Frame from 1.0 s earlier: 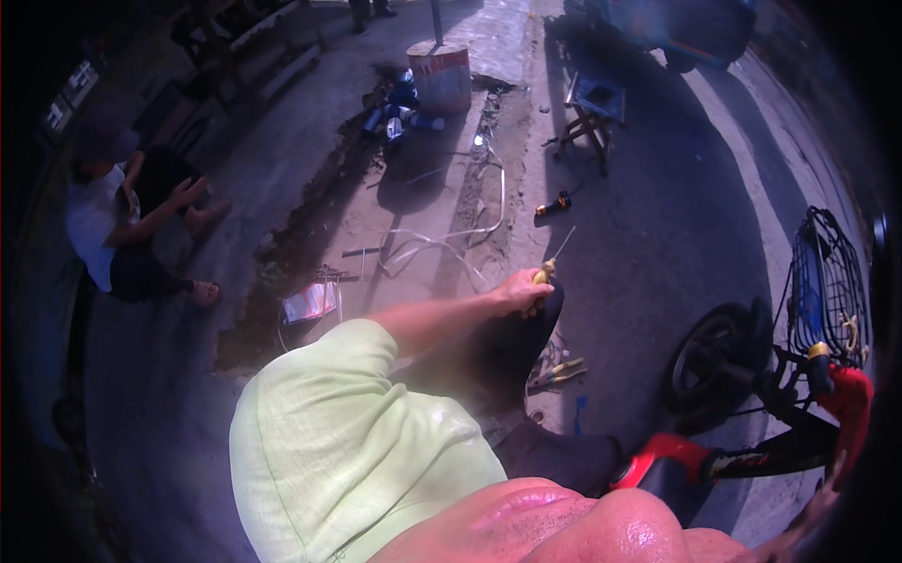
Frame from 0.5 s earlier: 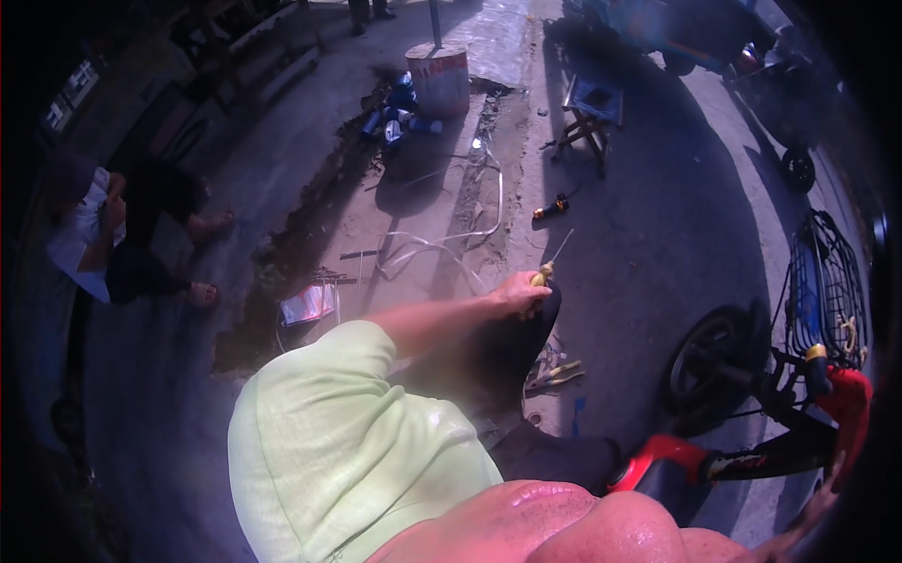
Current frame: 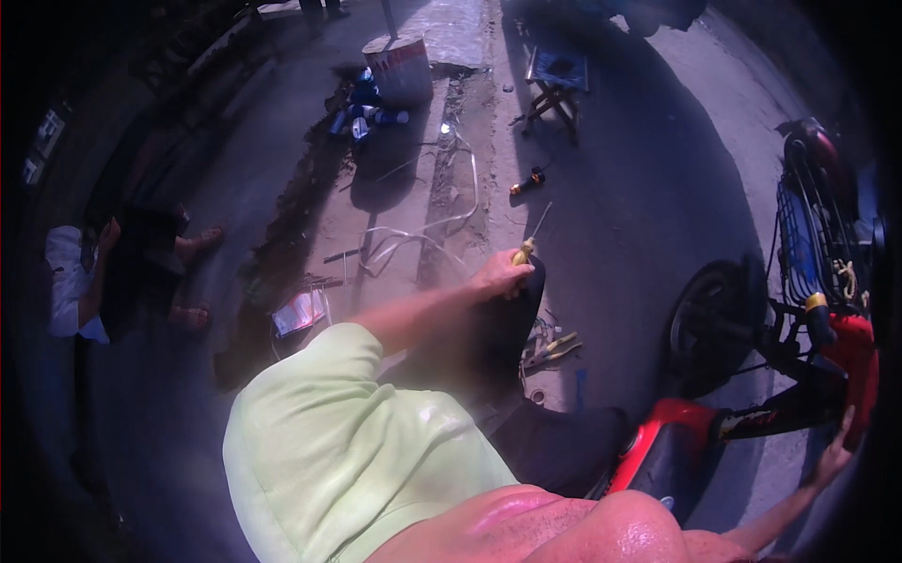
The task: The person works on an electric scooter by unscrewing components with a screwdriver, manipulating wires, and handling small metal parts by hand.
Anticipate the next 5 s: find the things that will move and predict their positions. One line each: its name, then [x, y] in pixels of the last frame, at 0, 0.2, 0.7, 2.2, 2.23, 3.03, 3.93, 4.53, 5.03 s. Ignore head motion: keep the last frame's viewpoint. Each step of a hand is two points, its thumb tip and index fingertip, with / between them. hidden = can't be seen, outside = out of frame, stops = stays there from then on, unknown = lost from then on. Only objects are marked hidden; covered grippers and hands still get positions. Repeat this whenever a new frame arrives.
yellow-handled screwdriver: [528, 246] [507, 242] [517, 245] [558, 320] [560, 320] [591, 344] [600, 346] [559, 377] [559, 381]
left hand: [531, 268]/[527, 269] [514, 263]/[509, 266] [521, 264]/[518, 265] [556, 324]/[549, 318] [556, 324]/[549, 319] [579, 339]/[581, 338] [591, 364]/[590, 362] [549, 371]/[546, 370] [549, 373]/[546, 374]
right hand: [850, 425]/[856, 412] [808, 429]/[816, 425] [682, 437]/[690, 435] stops

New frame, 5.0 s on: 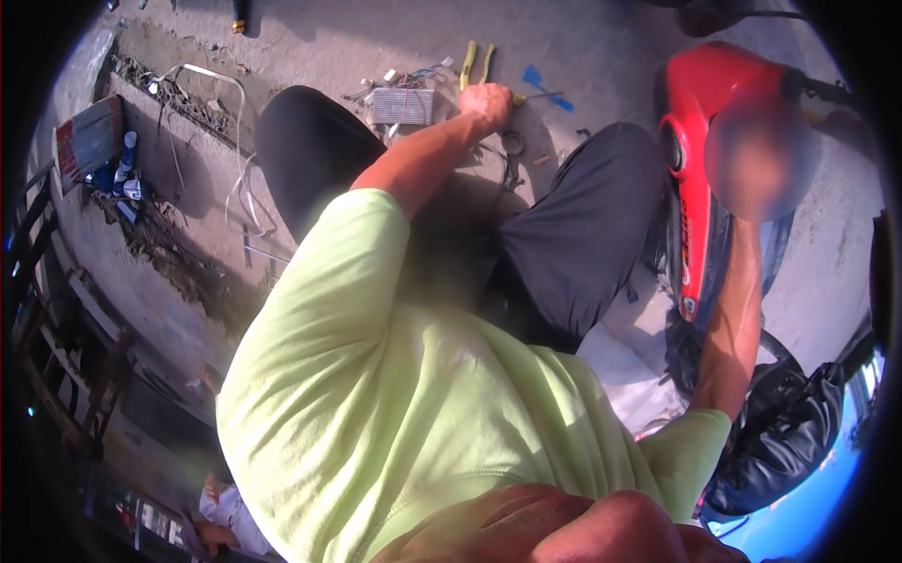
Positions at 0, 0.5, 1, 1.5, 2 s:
yellow-handled screwdriver: [519, 100] [525, 27] outside outside outside
left hand: [499, 104]/[497, 105] [536, 59]/[525, 61] [520, 7]/[527, 11] outside outside

